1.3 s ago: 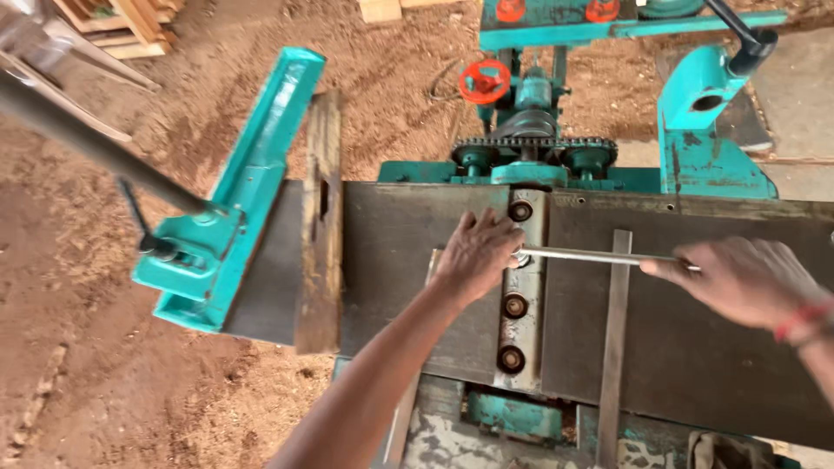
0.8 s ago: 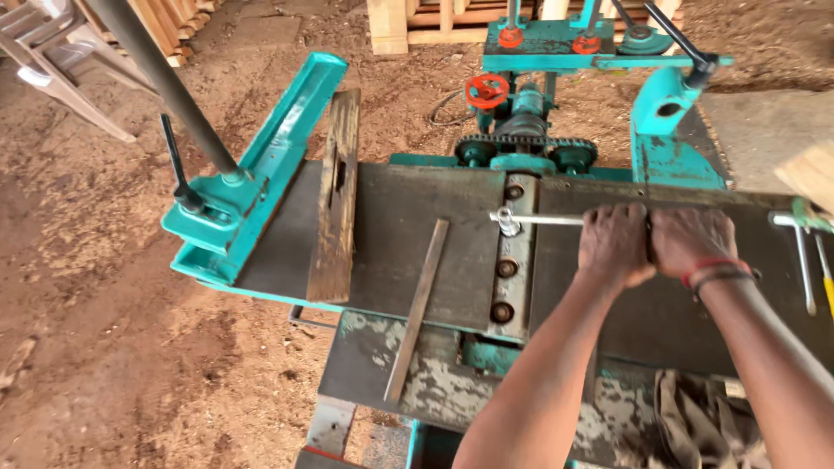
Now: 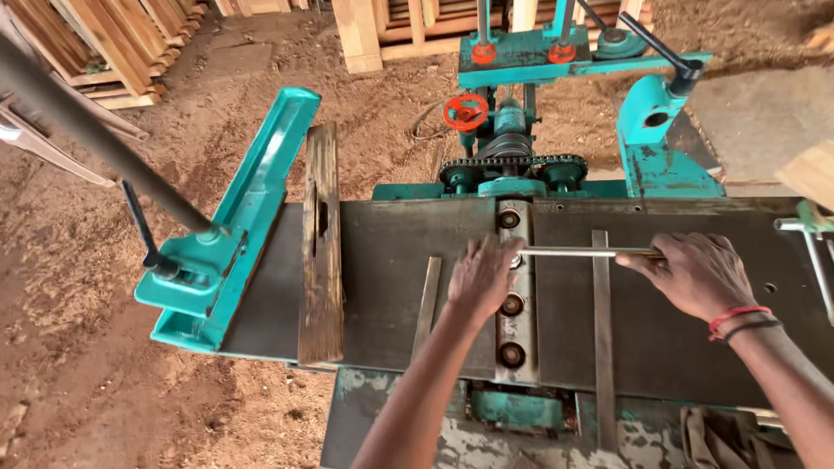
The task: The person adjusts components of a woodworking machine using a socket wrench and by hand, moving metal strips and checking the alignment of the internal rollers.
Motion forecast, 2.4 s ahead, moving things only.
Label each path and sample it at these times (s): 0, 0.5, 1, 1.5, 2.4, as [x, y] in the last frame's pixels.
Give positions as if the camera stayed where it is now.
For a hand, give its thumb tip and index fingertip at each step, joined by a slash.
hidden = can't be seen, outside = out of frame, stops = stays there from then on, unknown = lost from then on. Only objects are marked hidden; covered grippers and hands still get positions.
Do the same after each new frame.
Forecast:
steel socket wrench with long handle: [593, 253] [567, 208] [558, 162] [567, 208] [548, 204]
left hand: [516, 271]/[522, 238] [499, 222]/[503, 210] [493, 199]/[494, 188] [491, 209]/[496, 195] [612, 230]/[615, 196]
right hand: [624, 262]/[661, 265] [607, 216]/[647, 215] [598, 160]/[626, 152] [609, 216]/[647, 233] [629, 219]/[635, 213]

